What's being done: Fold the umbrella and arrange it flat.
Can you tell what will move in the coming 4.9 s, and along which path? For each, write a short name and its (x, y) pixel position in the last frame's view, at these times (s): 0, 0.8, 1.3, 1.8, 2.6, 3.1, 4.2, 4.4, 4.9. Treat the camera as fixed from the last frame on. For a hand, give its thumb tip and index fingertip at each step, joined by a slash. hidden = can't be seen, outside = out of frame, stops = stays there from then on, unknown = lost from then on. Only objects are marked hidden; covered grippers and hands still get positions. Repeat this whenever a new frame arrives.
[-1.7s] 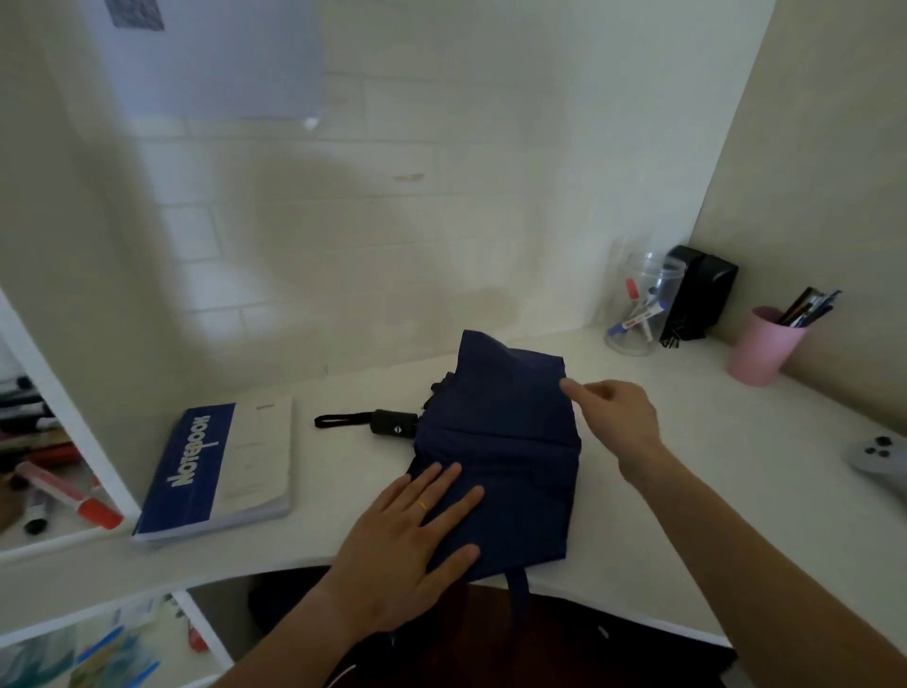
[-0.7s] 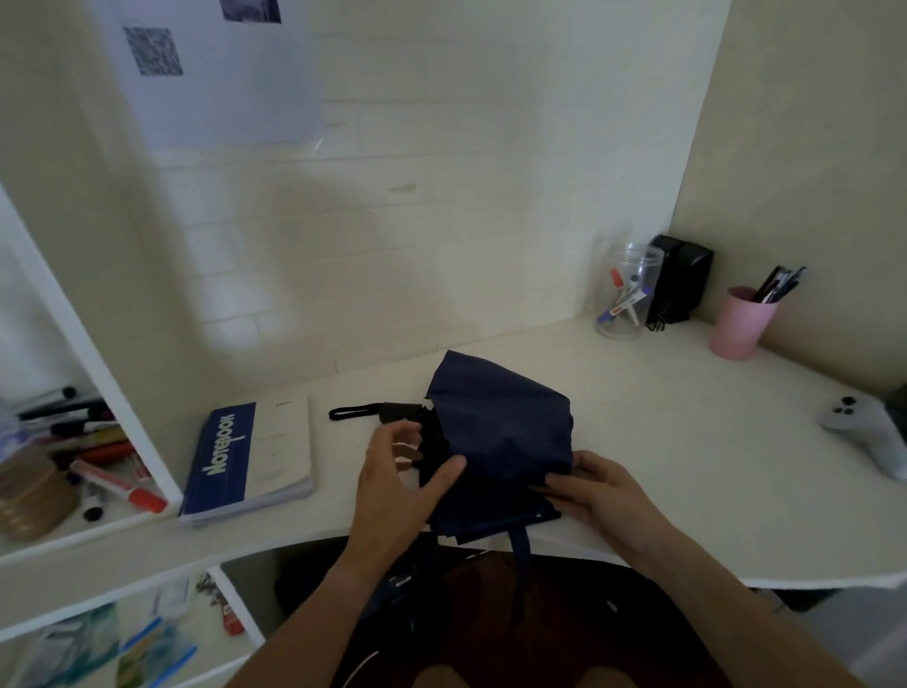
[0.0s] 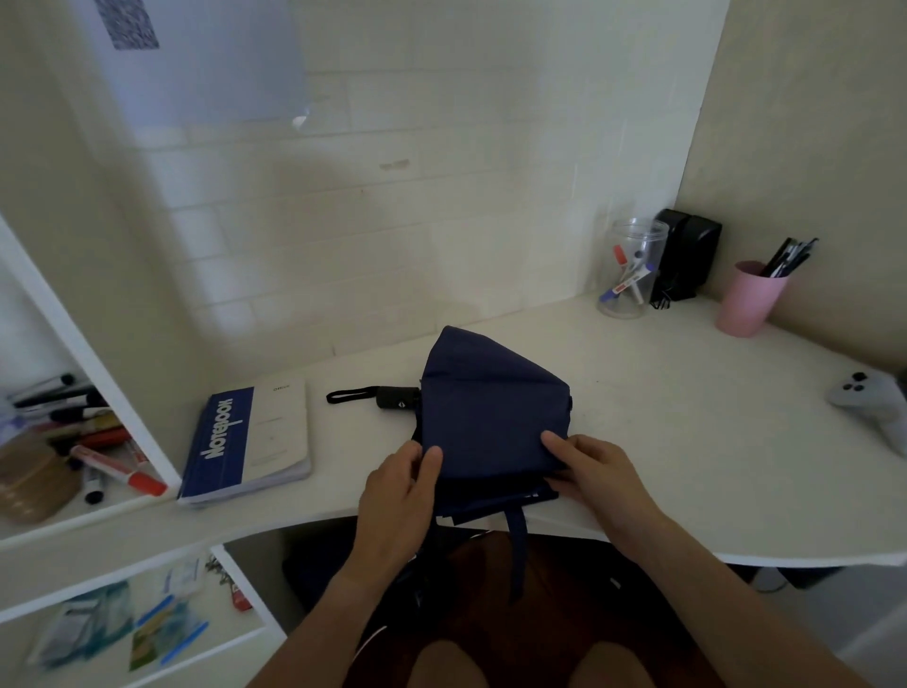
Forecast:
left hand: (436, 447)/(426, 484) (452, 483)/(439, 460) (452, 481)/(481, 448) (452, 483)/(479, 448) (449, 489)/(481, 455) (449, 484)/(479, 449) (427, 435)/(422, 429) (431, 438)/(420, 421) (448, 445)/(422, 421)
right hand: (545, 433)/(545, 465) (546, 478)/(547, 461) (528, 494)/(518, 441) (524, 367)/(539, 375) (530, 420)/(553, 380) (537, 424)/(540, 391) (556, 447)/(562, 469) (560, 439)/(550, 464) (546, 438)/(555, 468)

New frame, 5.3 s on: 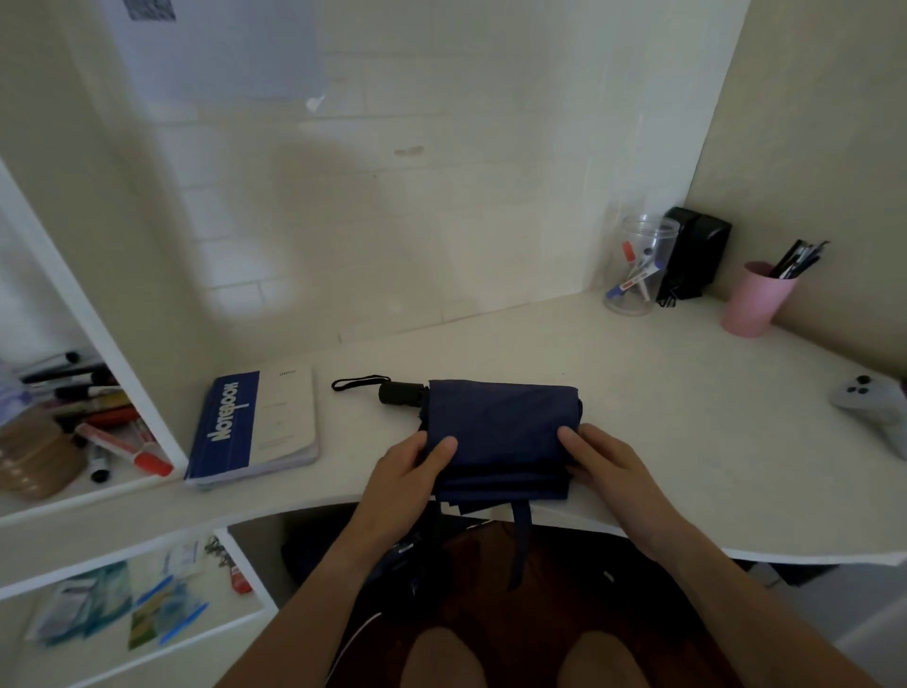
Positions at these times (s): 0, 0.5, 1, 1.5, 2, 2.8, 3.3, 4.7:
navy blue folding umbrella: (496, 428) (497, 431) (495, 436) (493, 440) (492, 442) (498, 442) (496, 440) (501, 396)
left hand: (451, 436)/(456, 458) (446, 456)/(420, 483) (437, 458)/(411, 486) (445, 487)/(416, 501) (448, 494)/(422, 501) (474, 496)/(470, 451) (465, 496)/(485, 452) (487, 441)/(510, 412)
right hand: (563, 429)/(556, 454) (553, 466)/(563, 481) (555, 506)/(564, 501) (573, 497)/(574, 488) (538, 498)/(518, 451) (553, 502)/(547, 487) (541, 370)/(547, 390) (523, 403)/(523, 366)

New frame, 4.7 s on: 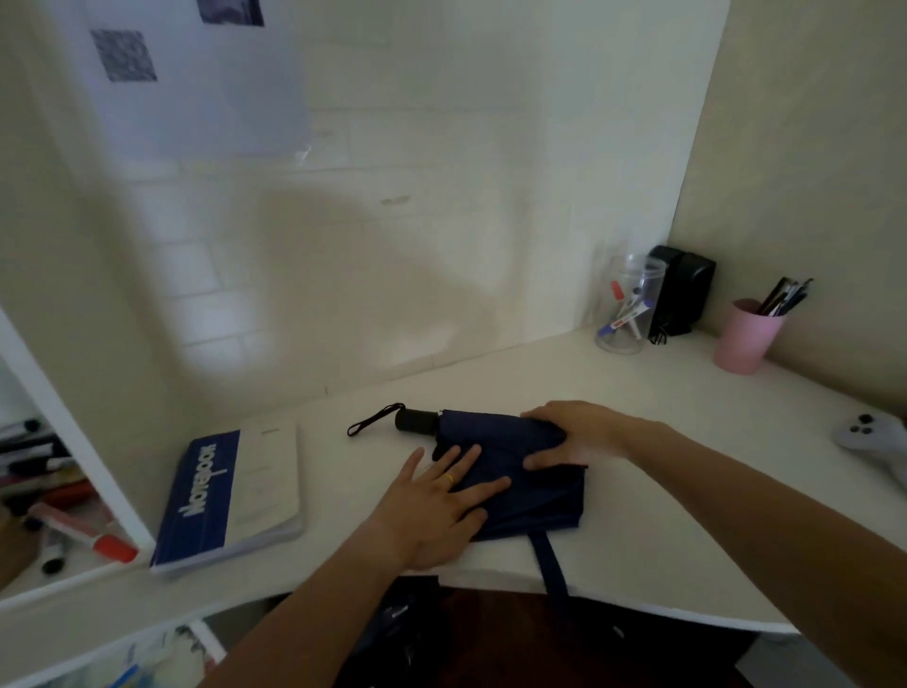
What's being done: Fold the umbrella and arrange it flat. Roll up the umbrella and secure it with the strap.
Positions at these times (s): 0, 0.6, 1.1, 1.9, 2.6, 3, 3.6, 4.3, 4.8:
navy blue folding umbrella: (499, 451) (504, 446) (501, 455) (503, 467) (505, 472) (504, 480) (513, 490) (564, 512) (569, 521)
left hand: (486, 504)/(509, 469) (482, 506)/(507, 472) (482, 514)/(510, 480) (470, 469)/(483, 449) (493, 489)/(495, 460) (505, 489)/(506, 454) (511, 500)/(513, 465) (547, 527)/(559, 509) (544, 526)/(572, 497)
right hand: (523, 458)/(520, 416) (534, 454)/(529, 419) (537, 454)/(524, 421) (544, 461)/(529, 440) (566, 473)/(539, 436) (563, 481)/(554, 456) (578, 600)/(595, 544) (626, 597)/(605, 572) (625, 517)/(622, 508)

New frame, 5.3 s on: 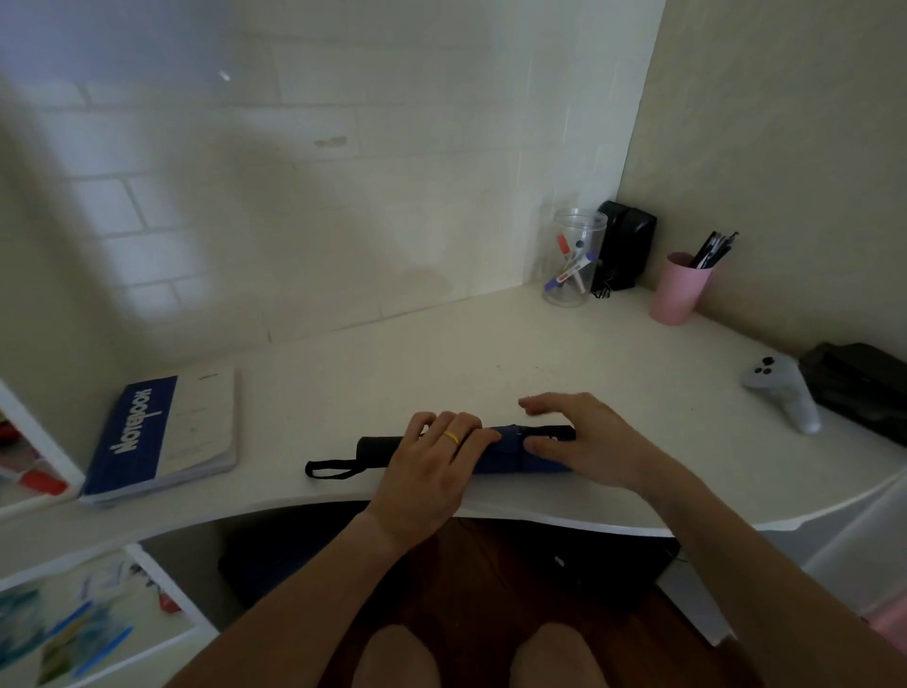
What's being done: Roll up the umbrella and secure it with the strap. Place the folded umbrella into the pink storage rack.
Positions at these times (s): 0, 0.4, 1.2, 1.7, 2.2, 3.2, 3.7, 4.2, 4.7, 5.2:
navy blue folding umbrella: (482, 448) (481, 435) (464, 336) (493, 353) (496, 362) (530, 359) (713, 491) outside outside outside
left hand: (465, 453)/(489, 432) (475, 443)/(479, 416) (519, 271)/(498, 293) (478, 159)/(472, 197) (489, 211)/(479, 228) (623, 349)/(598, 358) (720, 590)/(619, 448) outside outside outside
right hand: (526, 441)/(517, 411) (515, 430)/(505, 413) (519, 371)/(484, 349) (533, 440)/(527, 412) (532, 450)/(529, 394) (595, 384)/(549, 481) (862, 559)/(783, 645) outside outside outside

